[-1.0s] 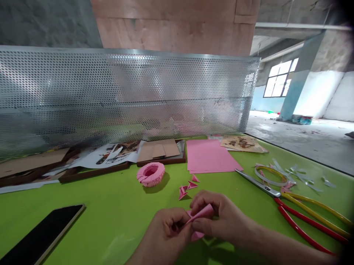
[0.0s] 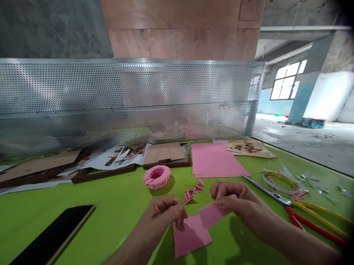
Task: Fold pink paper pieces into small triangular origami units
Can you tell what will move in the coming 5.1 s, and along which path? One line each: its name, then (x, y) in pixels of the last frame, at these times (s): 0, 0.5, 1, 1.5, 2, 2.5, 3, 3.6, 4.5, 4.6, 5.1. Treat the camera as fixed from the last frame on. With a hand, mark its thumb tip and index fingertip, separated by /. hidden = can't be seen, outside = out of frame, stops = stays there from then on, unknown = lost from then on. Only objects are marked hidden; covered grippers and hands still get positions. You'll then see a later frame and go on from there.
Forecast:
small pink paper piece: (215, 212) (201, 231) (193, 208) (199, 216) (198, 219) (200, 229) (201, 230) (202, 231) (203, 231) (201, 230) (199, 220)
left hand: (190, 212)/(190, 230) (208, 230)/(197, 244) (188, 203)/(187, 221) (206, 214)/(204, 227) (207, 218)/(207, 225) (202, 218)/(205, 224) (200, 217)/(203, 221) (203, 218)/(207, 221) (206, 220)/(209, 221) (204, 216)/(209, 222) (195, 209)/(200, 218)
right hand: (214, 209)/(223, 216) (205, 232)/(209, 238) (210, 188)/(212, 199) (196, 216)/(196, 222) (196, 223)/(195, 222) (204, 223)/(194, 217) (207, 223)/(195, 227) (207, 223)/(195, 230) (208, 225)/(197, 236) (209, 220)/(195, 224) (197, 227)/(201, 234)

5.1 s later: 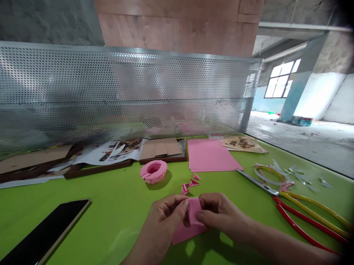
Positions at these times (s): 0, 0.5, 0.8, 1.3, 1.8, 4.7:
small pink paper piece: (195, 211) (196, 204) (196, 204) (196, 206) (200, 214) (193, 215)
left hand: (191, 201)/(196, 210) (207, 216)/(203, 227) (206, 216)/(205, 225) (196, 211)/(197, 234) (199, 221)/(199, 240) (185, 198)/(182, 215)
right hand: (193, 217)/(197, 223) (196, 214)/(198, 220) (196, 212)/(195, 220) (196, 212)/(192, 205) (195, 222)/(202, 223) (194, 226)/(202, 230)

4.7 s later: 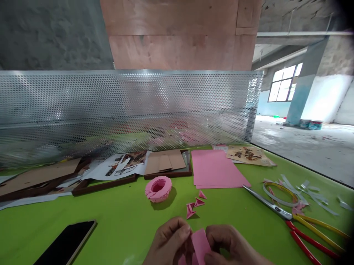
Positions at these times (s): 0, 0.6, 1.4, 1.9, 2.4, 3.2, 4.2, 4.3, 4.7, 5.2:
small pink paper piece: (201, 246) (203, 253) (201, 242) (201, 233) (197, 232) (199, 229) (202, 240) (202, 242) (193, 231) (188, 230)
left hand: (192, 227)/(190, 245) (215, 251)/outside (204, 237)/(201, 252) (208, 239)/(207, 250) (208, 240)/(206, 254) (196, 228)/(200, 246) (210, 246)/(213, 256) (213, 249)/outside (190, 223)/(198, 236) (193, 228)/(195, 244)
right hand: (202, 258)/(211, 264) (199, 247)/(206, 257) (202, 246)/(195, 215) (199, 243)/(204, 250) (202, 234)/(213, 252) (204, 232)/(203, 238) (206, 228)/(202, 235) (205, 229)/(202, 235) (216, 235)/(206, 222) (211, 248)/(197, 247)

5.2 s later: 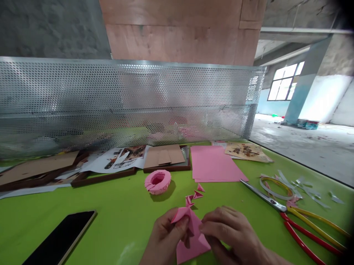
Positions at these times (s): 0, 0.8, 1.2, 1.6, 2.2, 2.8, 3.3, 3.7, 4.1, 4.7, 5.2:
small pink paper piece: (187, 219) (189, 215) (190, 218) (192, 227) (189, 218) (191, 222) (194, 223) (196, 221) (196, 224) (195, 224) (189, 217)
left hand: (192, 217)/(194, 231) (190, 212)/(198, 236) (197, 221)/(201, 228) (199, 228)/(203, 217) (192, 215)/(194, 238) (199, 221)/(202, 239) (204, 224)/(207, 240) (197, 222)/(198, 230) (210, 231)/(213, 239) (211, 229)/(211, 243) (203, 223)/(199, 240)
right hand: (209, 235)/(196, 234) (215, 222)/(207, 226) (222, 227)/(211, 211) (216, 232)/(209, 214) (209, 230)/(196, 230) (207, 234)/(204, 234) (201, 221)/(206, 222) (202, 218)/(208, 222) (201, 220)/(207, 224) (203, 221)/(208, 225) (194, 214)/(200, 214)

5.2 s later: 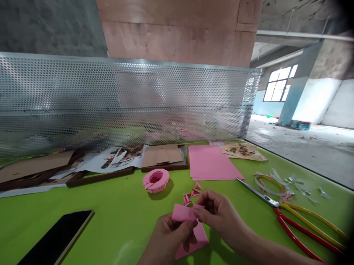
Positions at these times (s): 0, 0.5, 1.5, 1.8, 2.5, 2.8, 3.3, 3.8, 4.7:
small pink paper piece: (188, 213) (187, 213) (188, 202) (187, 203) (186, 205) (188, 210) (197, 224) stops
left hand: (200, 218)/(197, 235) (197, 221)/(197, 226) (196, 215)/(198, 217) (189, 210)/(189, 221) (188, 207)/(191, 219) (188, 210)/(189, 228) (205, 220)/(204, 246) (201, 220)/(200, 244) (196, 215)/(196, 237)
right hand: (192, 210)/(198, 210) (193, 220)/(194, 222) (196, 206)/(192, 220) (192, 216)/(189, 231) (190, 218)/(184, 239) (197, 211)/(191, 200) (194, 218)/(198, 226) (198, 223)/(197, 225) (210, 220)/(194, 218)

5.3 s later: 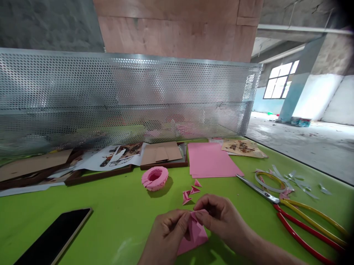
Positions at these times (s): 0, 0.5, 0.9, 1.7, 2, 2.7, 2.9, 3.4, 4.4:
small pink paper piece: (196, 223) (200, 226) (200, 222) (198, 215) (192, 204) (193, 215) (194, 215) (192, 213) (184, 210)
left hand: (195, 213)/(201, 234) (205, 220)/(205, 235) (203, 218)/(204, 236) (197, 215)/(198, 227) (191, 212)/(194, 216) (194, 210)/(199, 228) (197, 214)/(200, 230) (201, 216)/(202, 225) (189, 211)/(191, 224)
right hand: (193, 215)/(195, 215) (200, 220)/(198, 220) (198, 209)/(197, 217) (206, 190)/(199, 211) (191, 212)/(193, 219) (195, 216)/(198, 224) (193, 215)/(202, 225) (195, 214)/(197, 219) (203, 222)/(195, 225)

